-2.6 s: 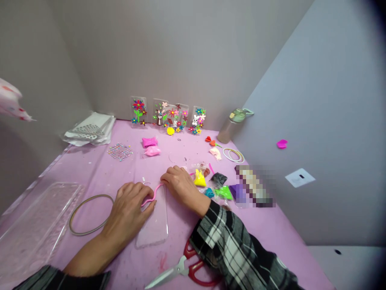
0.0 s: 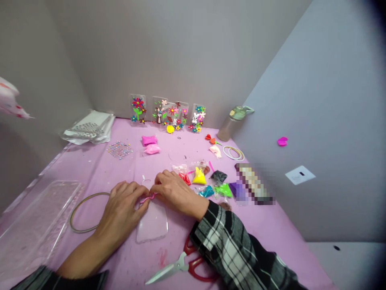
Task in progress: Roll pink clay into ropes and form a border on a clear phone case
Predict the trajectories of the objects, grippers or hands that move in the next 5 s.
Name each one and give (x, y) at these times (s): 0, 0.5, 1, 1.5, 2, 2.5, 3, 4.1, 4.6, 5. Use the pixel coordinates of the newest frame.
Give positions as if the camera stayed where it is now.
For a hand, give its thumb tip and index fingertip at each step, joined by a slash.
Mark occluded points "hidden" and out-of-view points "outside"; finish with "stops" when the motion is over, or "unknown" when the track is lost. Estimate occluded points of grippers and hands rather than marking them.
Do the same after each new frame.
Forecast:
right hand: (154, 193)/(153, 195) (152, 195)/(153, 196) (153, 196)/(154, 195) (152, 195)/(153, 197) (156, 186)/(155, 187) (157, 188)/(155, 189) (156, 188)/(155, 190) (153, 194)/(152, 194) stops

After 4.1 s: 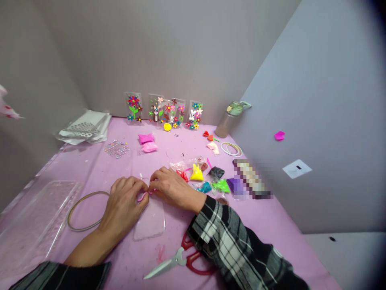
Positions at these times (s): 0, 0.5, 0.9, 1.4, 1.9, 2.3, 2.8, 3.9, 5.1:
left hand: (145, 192)/(146, 194) (148, 193)/(149, 193) (147, 191)/(148, 192) (149, 192)/(150, 191) (152, 190)/(152, 190) (152, 189)/(152, 191) (151, 189)/(151, 192) (150, 191)/(150, 191) (141, 189)/(142, 182)
right hand: (151, 191)/(149, 192) (151, 190)/(151, 191) (150, 191)/(150, 192) (159, 180)/(156, 181) (155, 185)/(154, 186) (154, 184)/(154, 184) (153, 185)/(152, 186) (156, 182)/(153, 182) (152, 185)/(153, 181)

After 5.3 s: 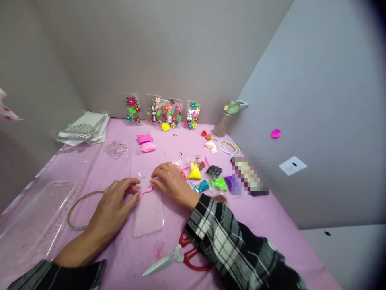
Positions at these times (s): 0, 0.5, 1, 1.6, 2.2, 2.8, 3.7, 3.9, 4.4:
light pink clay packet: (147, 147) (147, 147) (147, 147) (147, 147) (147, 147) (147, 147) (146, 151) (151, 180) (162, 189)
left hand: (140, 192)/(140, 184) (130, 185)/(123, 195) (103, 180)/(110, 189) (92, 177)/(96, 172) (85, 180)/(87, 171) (68, 170)/(70, 165) (96, 175)/(103, 168) (118, 186)/(123, 177) (150, 203)/(150, 195)
right hand: (150, 183)/(151, 180) (167, 156)/(170, 168) (236, 147)/(228, 148) (255, 151)/(241, 159) (259, 151)/(251, 154) (243, 133)/(231, 143) (143, 163)/(142, 154) (148, 192)/(143, 183) (161, 199)/(159, 192)

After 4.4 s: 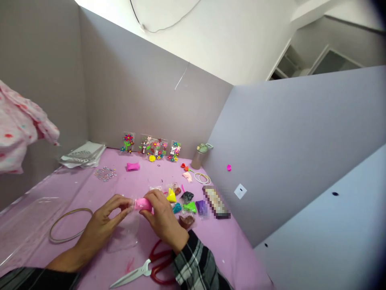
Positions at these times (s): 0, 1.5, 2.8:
right hand: (140, 212)/(140, 204) (136, 210)/(141, 206) (143, 196)/(145, 192)

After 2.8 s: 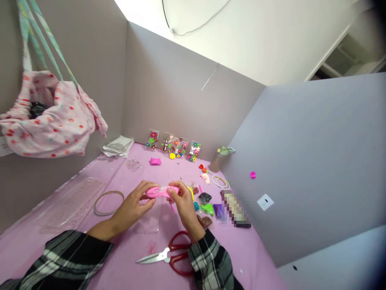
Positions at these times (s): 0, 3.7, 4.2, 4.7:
light pink clay packet: (160, 192) (186, 178) stops
thick pink clay rope: hidden hidden (213, 283) (209, 269)

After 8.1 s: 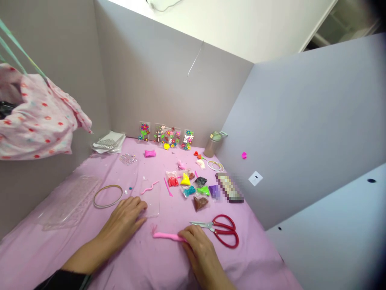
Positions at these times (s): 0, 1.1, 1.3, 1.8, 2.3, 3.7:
clear phone case: (149, 199) (148, 189) stops
thick pink clay rope: (171, 236) (168, 248) (172, 250) (143, 259) (144, 258) (132, 248)
left hand: (143, 214)/(145, 212) outside/(164, 250) (164, 250)/(173, 241) (142, 265)/(145, 226) (128, 269)/(135, 256) (132, 253)/(140, 243)
right hand: (184, 241)/(176, 240) outside/(168, 254) (201, 259)/(194, 238) (174, 246)/(168, 226) (162, 257)/(157, 254) (180, 247)/(172, 238)

